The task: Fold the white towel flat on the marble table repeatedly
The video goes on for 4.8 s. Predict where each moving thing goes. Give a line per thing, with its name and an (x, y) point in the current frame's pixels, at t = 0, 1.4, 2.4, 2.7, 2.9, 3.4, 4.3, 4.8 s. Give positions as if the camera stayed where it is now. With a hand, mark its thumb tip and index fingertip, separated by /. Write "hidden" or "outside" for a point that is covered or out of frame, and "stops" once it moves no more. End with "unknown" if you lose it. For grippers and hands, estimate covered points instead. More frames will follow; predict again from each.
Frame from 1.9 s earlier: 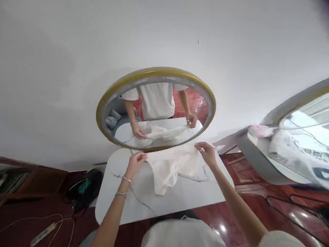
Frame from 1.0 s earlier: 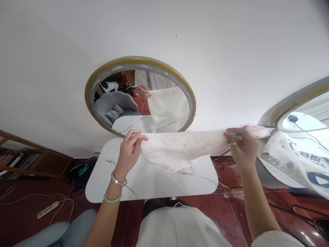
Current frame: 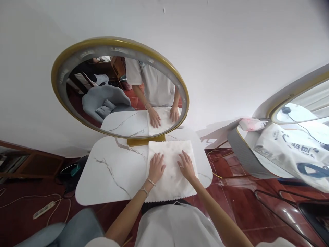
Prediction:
white towel: (171, 170) (184, 158) (187, 159) (189, 173) (190, 178) (190, 162) (186, 173) (171, 171)
left hand: (164, 165)/(164, 156) (179, 144)/(178, 136) (187, 158)/(185, 141) (186, 173)/(190, 164) (185, 180)/(190, 171) (190, 162)/(188, 149) (183, 185)/(180, 161) (165, 184)/(166, 159)
right hand: (180, 161)/(178, 155) (181, 144)/(179, 136) (188, 145)/(186, 139) (194, 161)/(191, 156) (191, 186)/(190, 170) (196, 160)/(197, 149) (189, 172)/(190, 160) (174, 164)/(175, 153)

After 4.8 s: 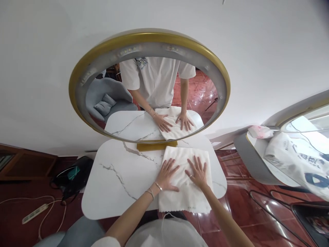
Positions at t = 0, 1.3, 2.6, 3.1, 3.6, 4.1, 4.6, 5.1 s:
white towel: (185, 178) (160, 179) (122, 161) (120, 170) (122, 172) (122, 166) (115, 198) (141, 191)
left hand: (180, 193)/(180, 166) (156, 185)/(156, 173) (121, 149)/(116, 139) (117, 160)/(114, 150) (118, 156)/(114, 149) (118, 151)/(115, 143) (108, 183)/(105, 172) (134, 191)/(133, 178)
right hand: (187, 170)/(188, 159) (167, 168)/(167, 159) (124, 148)/(123, 141) (121, 160)/(117, 152) (122, 156)/(122, 149) (123, 152)/(122, 144) (110, 201)/(107, 184) (140, 188)/(138, 175)

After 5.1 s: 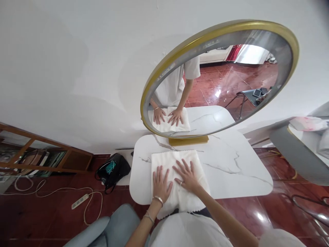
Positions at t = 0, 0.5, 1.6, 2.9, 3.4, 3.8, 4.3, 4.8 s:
white towel: (178, 182) (169, 176) (168, 171) (191, 178) (192, 178) (191, 178) (187, 137) (177, 123)
left hand: (171, 182)/(169, 169) (160, 170)/(160, 160) (160, 164)/(159, 154) (169, 147)/(170, 144) (170, 152)/(169, 149) (167, 152)/(167, 152) (148, 132)/(150, 129) (164, 126)/(164, 121)
right hand: (176, 179)/(173, 167) (166, 168)/(164, 158) (167, 162)/(163, 154) (210, 150)/(211, 151) (209, 151)/(209, 149) (211, 148)/(212, 149) (216, 129)/(227, 119) (192, 123)/(182, 124)

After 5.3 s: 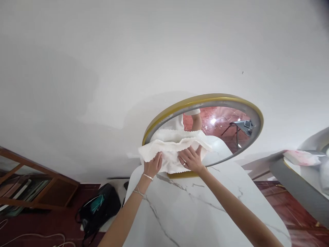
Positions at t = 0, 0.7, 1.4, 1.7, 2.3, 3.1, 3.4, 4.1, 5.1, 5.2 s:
white towel: (174, 154) (171, 149) (177, 132) (201, 121) (220, 119) (233, 131) (226, 144) (223, 156) (211, 170) (210, 171)
left hand: (160, 157)/(160, 153) (156, 148)/(154, 142) (158, 130)/(157, 120) (195, 113)/(194, 98) (218, 109)/(225, 98) (241, 126)/(252, 114) (230, 139)/(234, 136) (224, 152)/(224, 151) (205, 171)/(210, 166) (202, 172)/(207, 169)
right hand: (180, 156)/(177, 152) (180, 146)/(170, 142) (173, 130)/(170, 118) (203, 121)/(212, 104) (219, 121)/(225, 105) (241, 132)/(240, 125) (235, 144)/(232, 142) (228, 155)/(226, 152) (217, 169)/(212, 167) (217, 171)/(211, 170)

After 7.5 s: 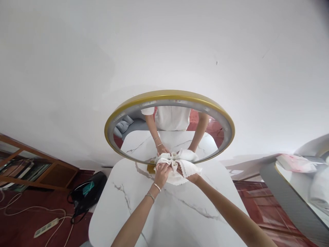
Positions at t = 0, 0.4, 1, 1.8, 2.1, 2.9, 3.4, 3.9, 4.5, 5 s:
white towel: (177, 169) (176, 152) (177, 127) (164, 166) (161, 167) (136, 133) (136, 134) (134, 153) (146, 171) (144, 172)
left hand: (170, 166)/(171, 169) (167, 151)/(172, 152) (165, 119)/(170, 118) (157, 162)/(160, 164) (151, 163)/(154, 163) (117, 126)/(121, 126) (116, 128)/(119, 128) (119, 148)/(119, 145) (137, 170)/(133, 169) (130, 168)/(123, 167)
right hand: (179, 167)/(172, 165) (181, 154)/(175, 151) (186, 123)/(178, 120) (168, 161)/(163, 160) (163, 161)/(154, 159) (135, 124)/(134, 127) (131, 128)/(129, 130) (130, 149)/(128, 150) (150, 174)/(148, 172) (160, 172)/(160, 169)

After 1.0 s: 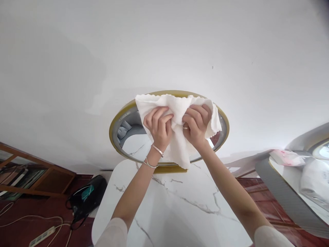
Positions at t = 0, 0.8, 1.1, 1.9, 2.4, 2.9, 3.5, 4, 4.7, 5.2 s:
white towel: (178, 126) (166, 165) (162, 166) (140, 132) (140, 133) (136, 153) (147, 172) (146, 172) (136, 190) (148, 219)
left hand: (167, 119)/(172, 117) (158, 161)/(161, 163) (152, 163)/(156, 163) (121, 127)/(125, 127) (120, 128)/(123, 128) (121, 149)/(121, 146) (138, 171)/(134, 170) (131, 169)/(124, 168) (102, 189)/(104, 184) (121, 202)/(122, 199)
right hand: (186, 121)/(179, 120) (169, 160)/(163, 160) (164, 160)/(155, 158) (139, 124)/(137, 127) (134, 128)/(132, 130) (132, 149)/(130, 150) (151, 174)/(150, 172) (162, 171)/(162, 169) (171, 185)/(173, 180) (189, 200)/(189, 199)

